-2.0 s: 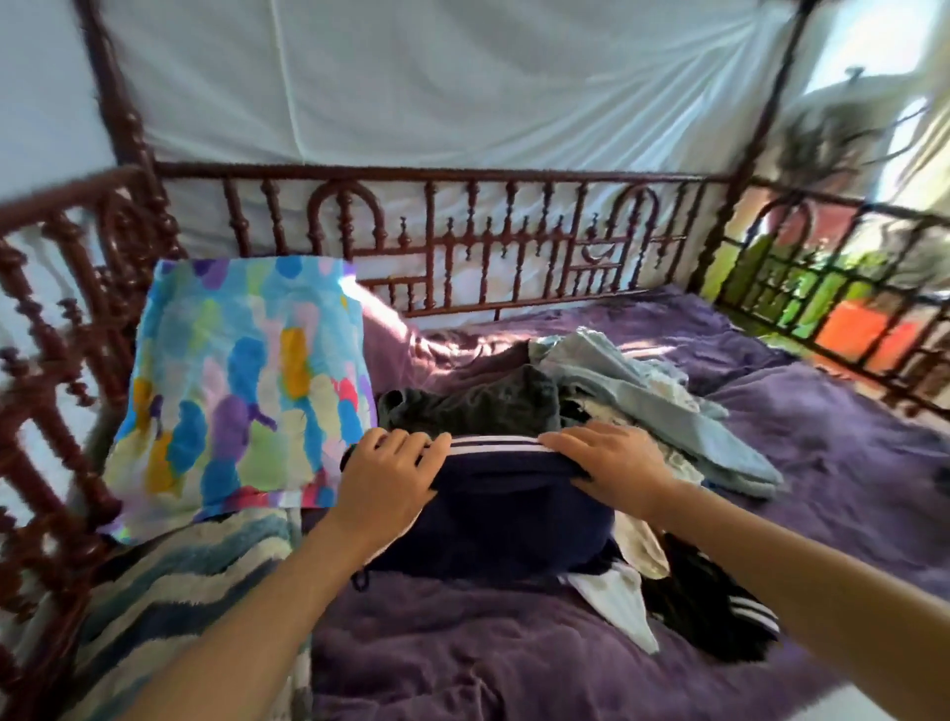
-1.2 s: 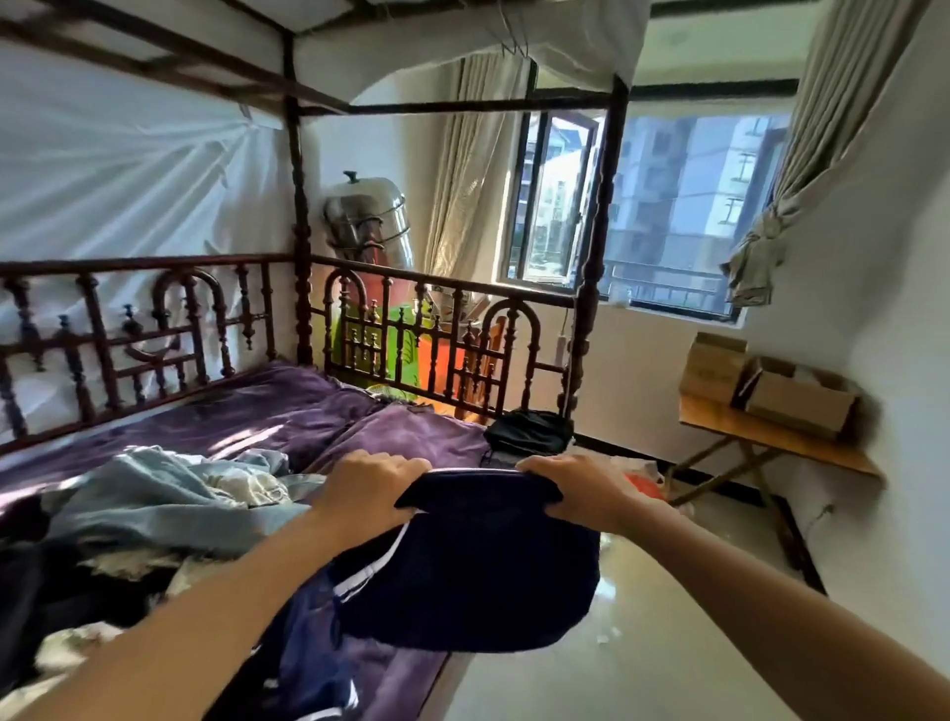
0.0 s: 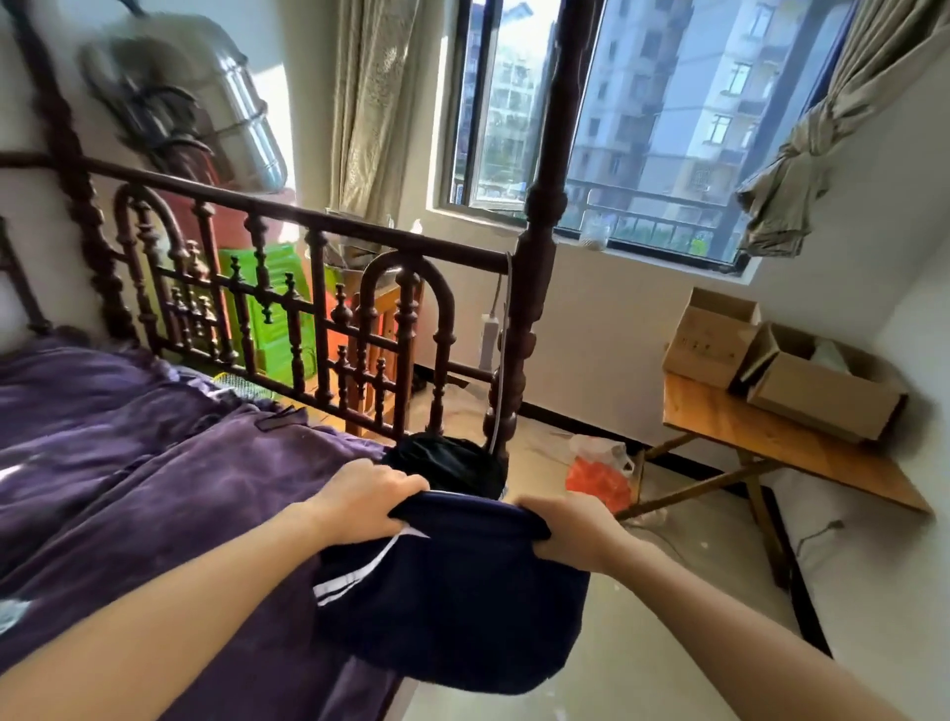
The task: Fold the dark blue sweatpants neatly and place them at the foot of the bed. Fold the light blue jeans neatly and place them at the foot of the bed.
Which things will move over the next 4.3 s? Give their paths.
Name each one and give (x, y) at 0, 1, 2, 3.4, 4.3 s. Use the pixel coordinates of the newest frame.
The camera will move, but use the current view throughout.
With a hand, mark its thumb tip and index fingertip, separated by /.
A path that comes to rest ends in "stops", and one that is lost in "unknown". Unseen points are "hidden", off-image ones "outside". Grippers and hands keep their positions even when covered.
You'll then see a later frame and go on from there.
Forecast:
dark blue sweatpants with white stripes: (460, 587) (438, 466) hidden hidden hidden
left hand: (424, 514)/(436, 478) (395, 510)/(411, 485) unknown
right hand: (529, 528)/(502, 509) (446, 496)/(439, 477) outside outside outside

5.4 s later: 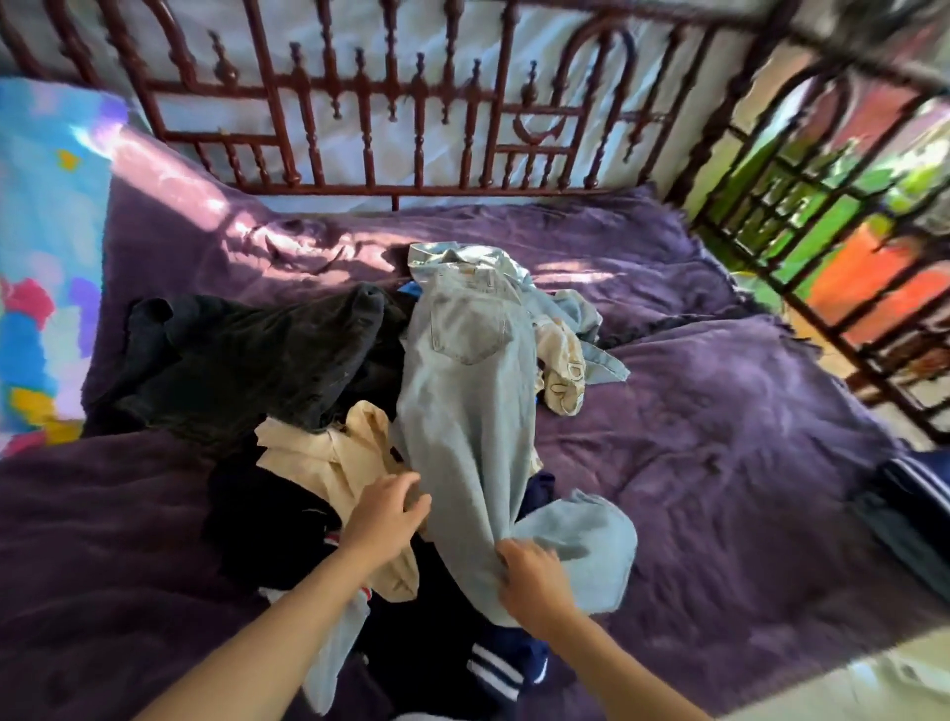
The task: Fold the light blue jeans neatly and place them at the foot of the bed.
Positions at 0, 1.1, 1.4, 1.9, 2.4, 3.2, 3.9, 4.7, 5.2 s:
light blue jeans: (472, 439) (450, 506) (453, 461) (453, 460) (448, 458) (399, 550) (231, 557) outside outside
left hand: (428, 489)/(418, 469) (396, 490)/(391, 469) (420, 431)/(411, 417) (414, 446)/(398, 444) (411, 390)/(402, 386) (306, 500)/(295, 461) outside outside outside
right hand: (509, 569)/(499, 563) (503, 510)/(503, 493) (525, 428)/(528, 418) (513, 399)/(527, 392) (473, 400)/(472, 370) (365, 476)/(373, 477) (296, 367)/(303, 376) outside (217, 573)/(252, 532)

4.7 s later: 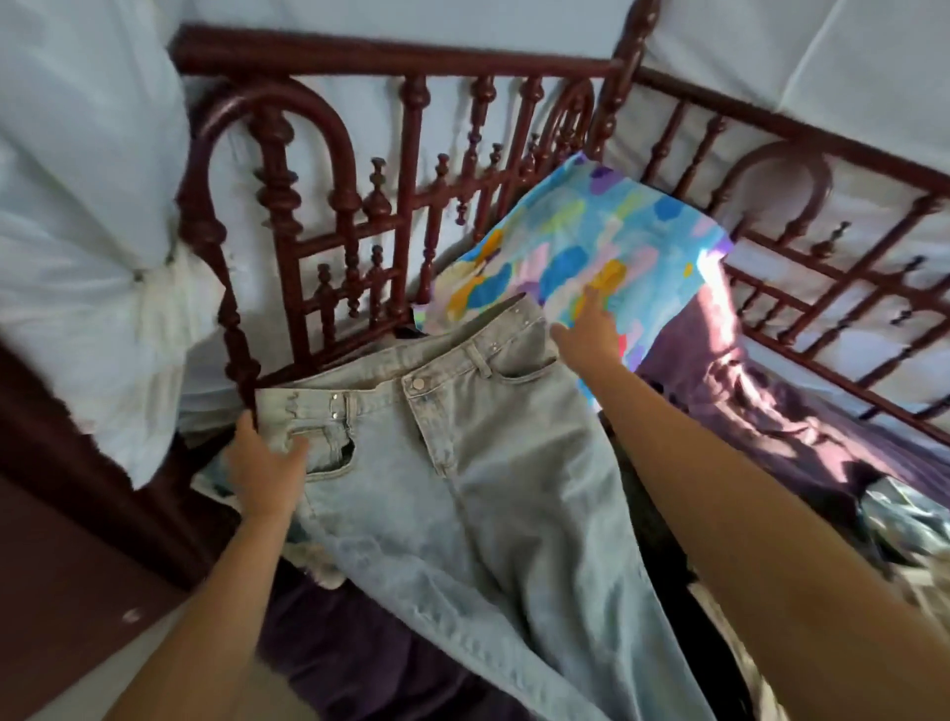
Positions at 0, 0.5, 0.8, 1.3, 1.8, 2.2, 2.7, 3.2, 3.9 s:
light blue jeans: (482, 535) (492, 577) (518, 594) (562, 645) (588, 653) (686, 643) (577, 616) (661, 615) (560, 662)
left hand: (305, 435)/(262, 419) (503, 528)/(487, 494) (594, 649)/(593, 610) outside/(674, 712) (656, 717)/(684, 716) (789, 559)/(787, 521) outside/(605, 676) (686, 671)/(667, 653) outside
right hand: (554, 326)/(585, 291) (687, 697)/(709, 679) outside outside outside outside outside outside outside

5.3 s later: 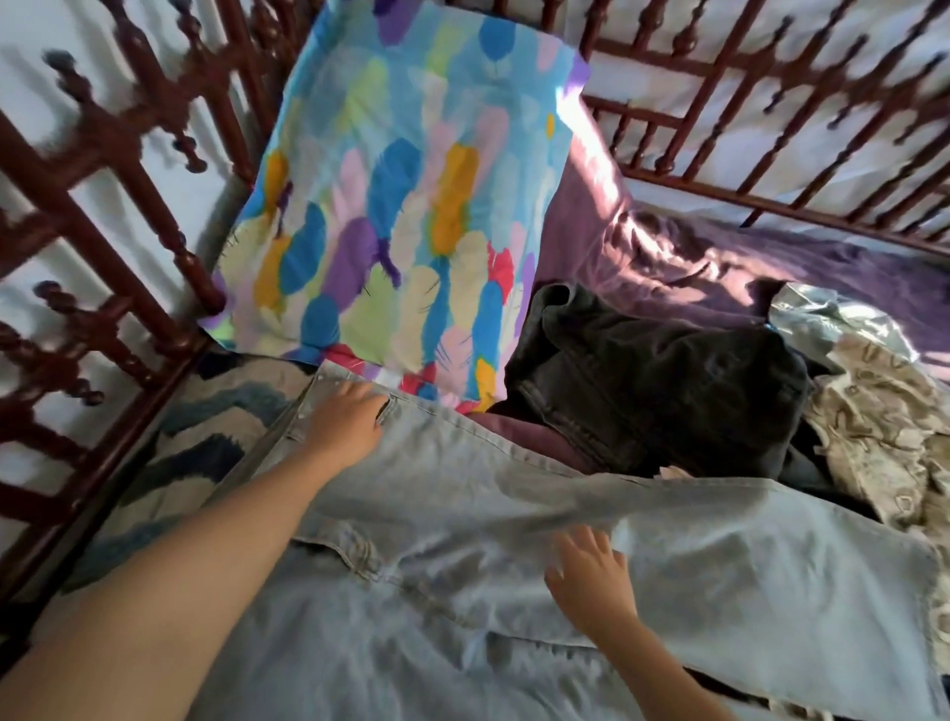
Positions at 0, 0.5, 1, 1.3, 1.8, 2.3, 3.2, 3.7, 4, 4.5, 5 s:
light blue jeans: (497, 580) (477, 576) (456, 687) outside outside outside outside outside outside outside outside
left hand: (374, 416)/(383, 387) (368, 424)/(379, 401) (241, 599)/(249, 582) outside/(196, 711) outside outside outside outside outside outside outside
right hand: (550, 556)/(549, 530) (530, 549)/(534, 511) (464, 555)/(463, 521) outside outside outside outside outside outside outside outside

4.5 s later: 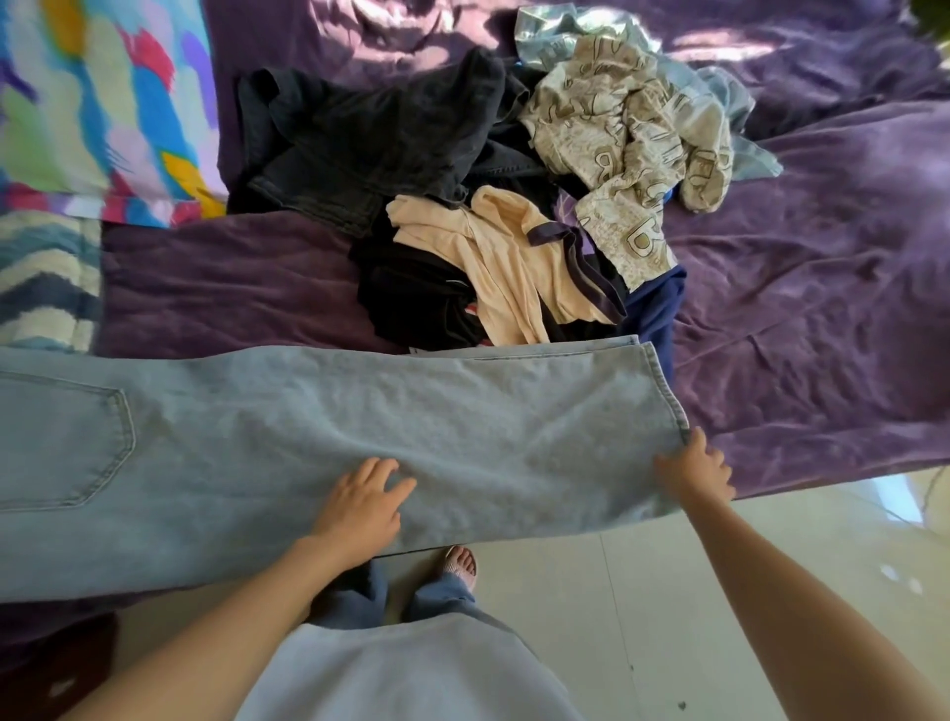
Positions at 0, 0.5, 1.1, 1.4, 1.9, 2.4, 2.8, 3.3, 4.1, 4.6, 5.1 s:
light blue jeans: (327, 453) (334, 449) (260, 459) (167, 462) (100, 472) (118, 460) (14, 463) (57, 461) (48, 477) (48, 470) (107, 462)
left hand: (394, 536)/(404, 488) (416, 481)/(410, 430) (380, 501)/(379, 452) (318, 415)/(343, 417) outside/(55, 395) outside outside outside outside (222, 394)/(228, 354) (317, 356)/(310, 347)
right hand: (660, 457)/(694, 433) (694, 395)/(698, 400) (594, 391)/(596, 395) (423, 358)/(426, 363) (8, 477)/(22, 472) (236, 423)/(259, 392) (96, 504)/(214, 430) (251, 482)/(308, 435) (267, 506)/(310, 443) (287, 482)/(325, 461) (298, 477)/(314, 459)

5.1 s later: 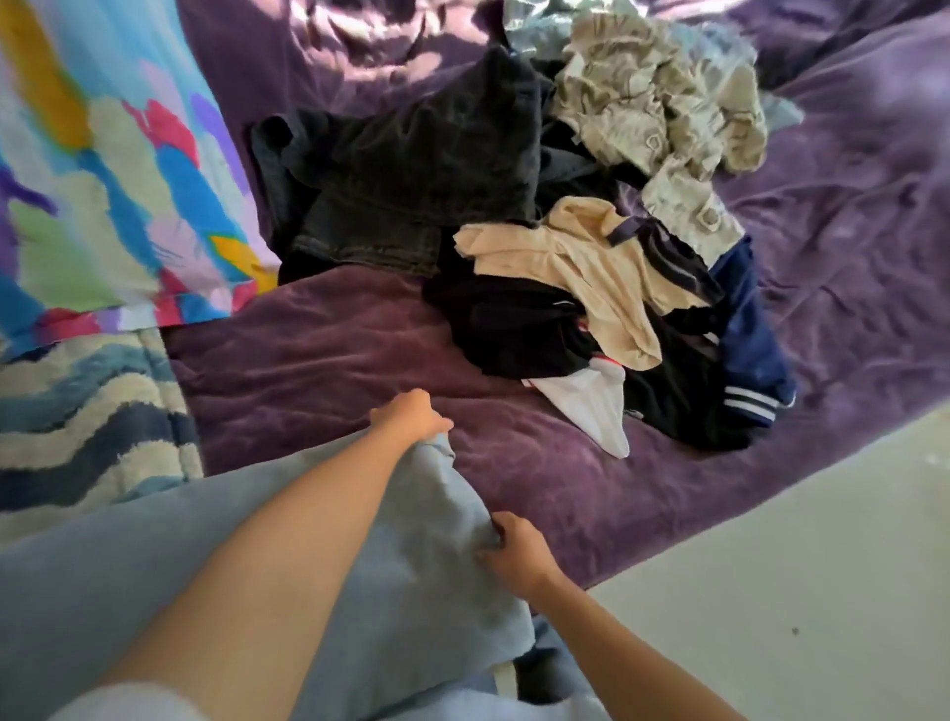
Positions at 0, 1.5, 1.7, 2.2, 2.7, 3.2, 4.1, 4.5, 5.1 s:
light blue jeans: (282, 595) (111, 711) (145, 681) outside (99, 700) (90, 712) (109, 608) (109, 594) (385, 509)
left hand: (440, 415)/(421, 405) outside outside outside outside outside (148, 684)/(105, 636) (227, 714)/(130, 634) (295, 542)/(308, 472)
right hand: (481, 548)/(480, 522) outside (94, 719)/(97, 676) outside/(87, 643) outside/(103, 646) (197, 694)/(176, 647) (287, 604)/(233, 565) (271, 595)/(222, 559) (496, 469)/(453, 411)

